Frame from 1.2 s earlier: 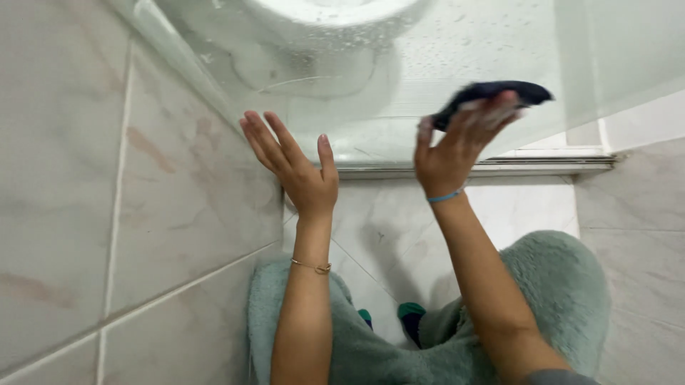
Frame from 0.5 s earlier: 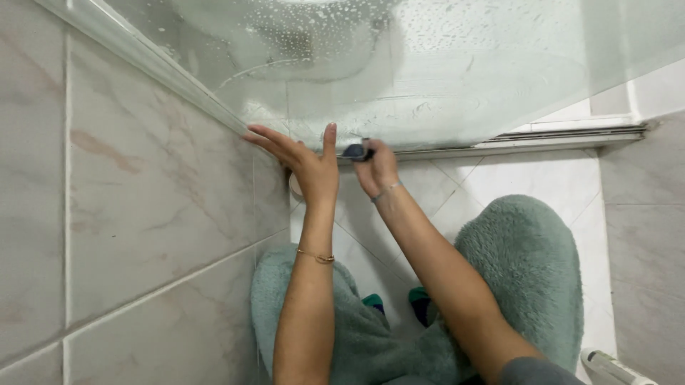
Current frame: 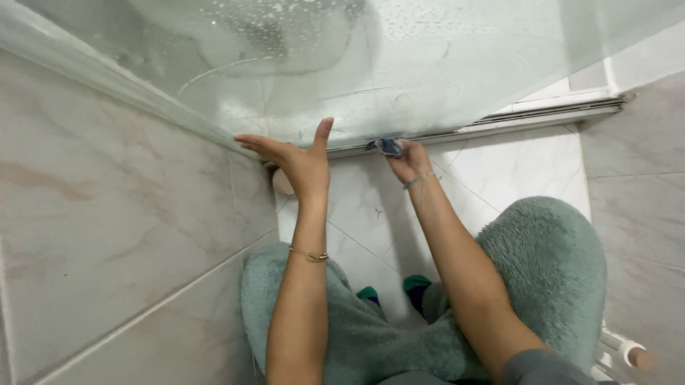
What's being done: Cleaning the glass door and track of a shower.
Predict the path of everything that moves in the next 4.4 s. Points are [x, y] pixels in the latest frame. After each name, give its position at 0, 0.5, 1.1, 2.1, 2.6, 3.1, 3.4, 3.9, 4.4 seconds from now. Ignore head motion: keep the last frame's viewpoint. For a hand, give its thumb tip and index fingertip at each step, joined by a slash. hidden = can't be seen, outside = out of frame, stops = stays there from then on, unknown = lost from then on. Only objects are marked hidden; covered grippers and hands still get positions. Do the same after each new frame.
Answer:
dark blue cleaning cloth: [387, 148] [457, 138] [564, 95] [449, 144] [370, 153] [359, 162] [415, 151] [339, 162] [318, 158]
left hand: [330, 122]/[240, 138] [351, 121]/[264, 130] [368, 122]/[279, 127] [370, 121]/[283, 126] [355, 129]/[279, 126] [336, 133]/[285, 129] [324, 142]/[282, 128] [282, 163]/[229, 121] [291, 152]/[230, 122]
right hand: [398, 141]/[389, 138] [464, 133]/[475, 115] [566, 102]/[601, 67] [444, 145]/[458, 127] [378, 150]/[372, 140] [362, 164]/[361, 144] [416, 151]/[425, 133] [344, 159]/[339, 147] [326, 152]/[314, 151]

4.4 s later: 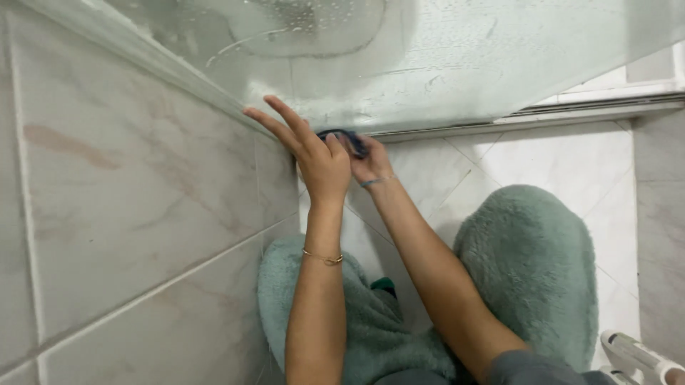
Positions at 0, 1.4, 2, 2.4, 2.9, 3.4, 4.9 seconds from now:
dark blue cleaning cloth: [348, 141] [393, 118] [370, 135] [464, 130] [467, 130] [393, 143] [409, 135]
left hand: [323, 132]/[264, 97] [345, 102]/[274, 100] [351, 105]/[280, 98] [355, 103]/[279, 102] [338, 100]/[267, 101] [330, 97]/[252, 102] [374, 185]/[365, 157]
right hand: [356, 135]/[344, 134] [387, 144]/[377, 123] [382, 131]/[378, 125] [468, 129]/[477, 115] [465, 131]/[475, 117] [394, 145]/[397, 131] [414, 149]/[408, 131]

